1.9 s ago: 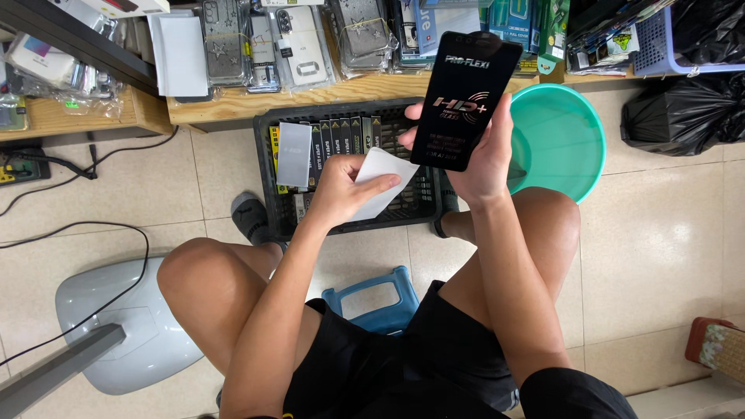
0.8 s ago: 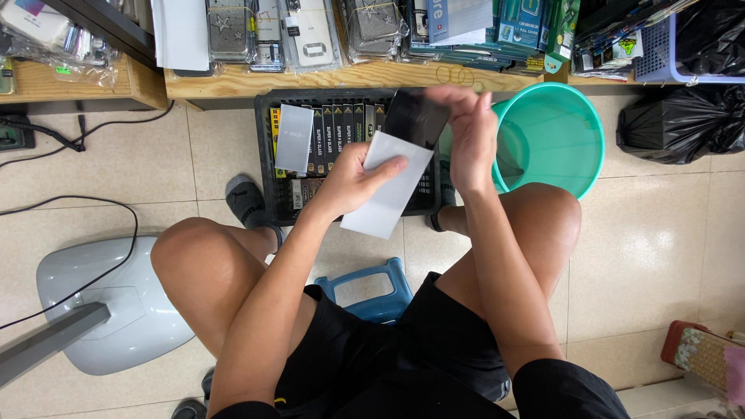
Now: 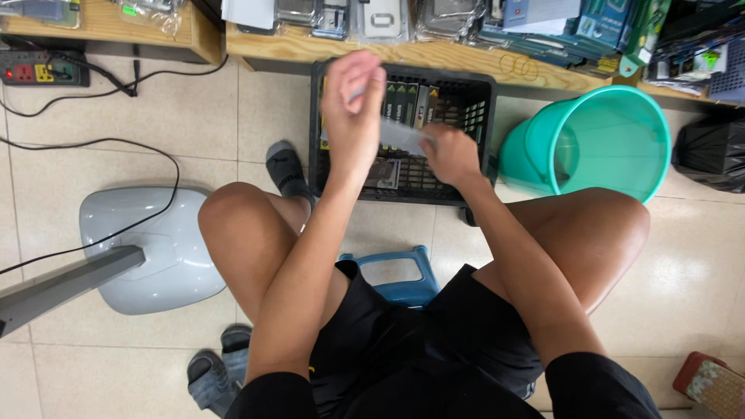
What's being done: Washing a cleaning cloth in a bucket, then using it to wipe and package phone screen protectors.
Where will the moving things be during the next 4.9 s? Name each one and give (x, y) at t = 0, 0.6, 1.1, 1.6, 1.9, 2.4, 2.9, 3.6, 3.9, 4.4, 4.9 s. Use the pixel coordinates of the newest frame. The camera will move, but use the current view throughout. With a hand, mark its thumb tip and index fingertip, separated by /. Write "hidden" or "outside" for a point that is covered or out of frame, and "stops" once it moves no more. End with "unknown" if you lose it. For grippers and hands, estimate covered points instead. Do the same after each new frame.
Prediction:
white paper sleeve: (397, 135) (367, 167) (381, 169) stops
left hand: (383, 75)/(373, 58) (469, 202)/(472, 187) (463, 197)/(468, 180) (461, 203)/(467, 183) (468, 205)/(474, 188) (457, 207)/(461, 192) (460, 214)/(463, 196) (457, 215)/(463, 197) (456, 210)/(460, 195) (461, 211)/(465, 198) (460, 194)/(463, 172)
right hand: (423, 143)/(421, 135) (377, 150)/(380, 151) (316, 129)/(348, 121) (314, 130)/(346, 121) (322, 130)/(348, 125) (320, 132)/(348, 128) (318, 114)/(341, 127) (323, 121)/(341, 127) (332, 122)/(340, 125) (330, 154)/(331, 125) (356, 121)/(354, 112)

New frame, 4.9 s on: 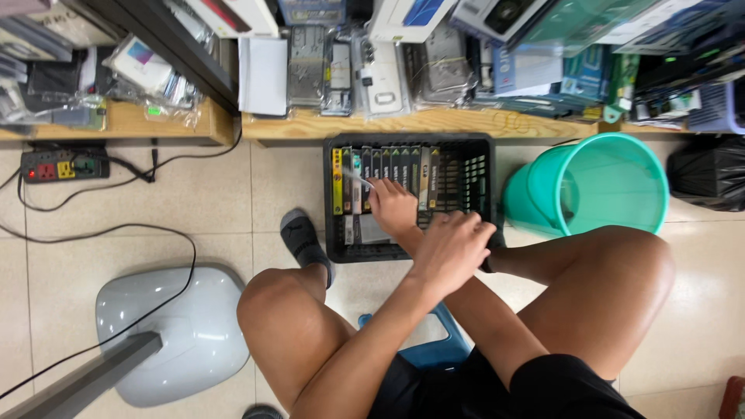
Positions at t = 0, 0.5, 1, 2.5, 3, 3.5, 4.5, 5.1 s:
white paper sleeve: (360, 179) (488, 150) (470, 170) (510, 237) (473, 173) (461, 165) (446, 153) (452, 152)
black screen protector: hidden hidden hidden (574, 169) (532, 178) (495, 193) (484, 181) (501, 174)
left hand: (487, 255)/(486, 234) (451, 150)/(457, 151) (448, 163)/(452, 156) (514, 235)/(510, 239) (471, 167)/(475, 173) (475, 182)/(469, 198) (466, 170)/(465, 188) (448, 159)/(462, 169)
right hand: (372, 191)/(369, 183) (515, 190)/(504, 174) (492, 231)/(495, 219) (613, 190)/(564, 142) (593, 152)/(510, 144) (533, 167)/(473, 177) (518, 173)/(461, 192) (535, 176)/(479, 177)

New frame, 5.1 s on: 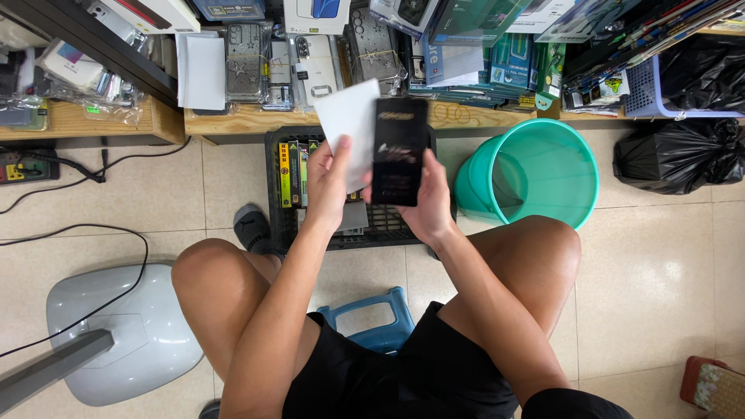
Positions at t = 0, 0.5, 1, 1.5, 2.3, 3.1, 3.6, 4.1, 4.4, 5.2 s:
white paper sleeve: (350, 132) (363, 128) (322, 145) (308, 146) (346, 148) (379, 150) (372, 154) (370, 163) (403, 176) (420, 201)
black screen protector: (398, 151) (376, 145) (371, 146) (369, 146) (385, 150) (444, 148) (423, 143) (434, 130) (492, 115) (442, 139)
left hand: (346, 139)/(362, 148) (363, 150)/(379, 138) (357, 152)/(365, 149) (359, 149)/(365, 152) (371, 161)/(365, 160) (341, 142)/(354, 149) (353, 146)/(360, 155) (359, 146)/(365, 160) (396, 176)/(387, 192) (414, 205)/(401, 217)
right hand: (428, 152)/(379, 155) (367, 183)/(393, 138) (395, 168)/(400, 142) (392, 169)/(398, 141) (373, 183)/(402, 137) (478, 149)/(421, 152) (462, 143)/(397, 148) (464, 137)/(412, 123) (523, 126)/(475, 111) (477, 143)/(415, 130)

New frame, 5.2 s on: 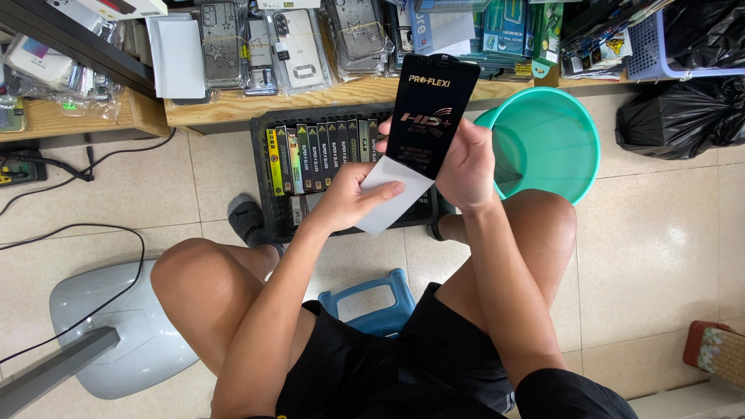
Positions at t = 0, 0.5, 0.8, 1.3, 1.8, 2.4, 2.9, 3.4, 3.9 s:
white paper sleeve: (390, 193) (382, 195) (352, 190) (274, 161) (292, 219) (300, 211) (304, 201) (299, 191) (302, 199)
black screen protector: (428, 119) (427, 119) (390, 141) hidden hidden hidden hidden hidden hidden
left hand: (404, 190)/(391, 203) (396, 182)/(386, 196) (386, 166)/(377, 183) (321, 128)/(312, 104) (355, 163)/(360, 161) (378, 198)/(383, 191) (394, 196)/(396, 188) (398, 194)/(398, 186) (397, 184)/(399, 178)
right hand: (466, 120)/(400, 109) (494, 104)/(476, 61) (460, 115)/(404, 135) (366, 155)/(364, 153) (351, 205)/(356, 200) (331, 212)/(330, 204) (331, 213)/(326, 195) (322, 188)/(326, 172) (383, 131)/(381, 141)

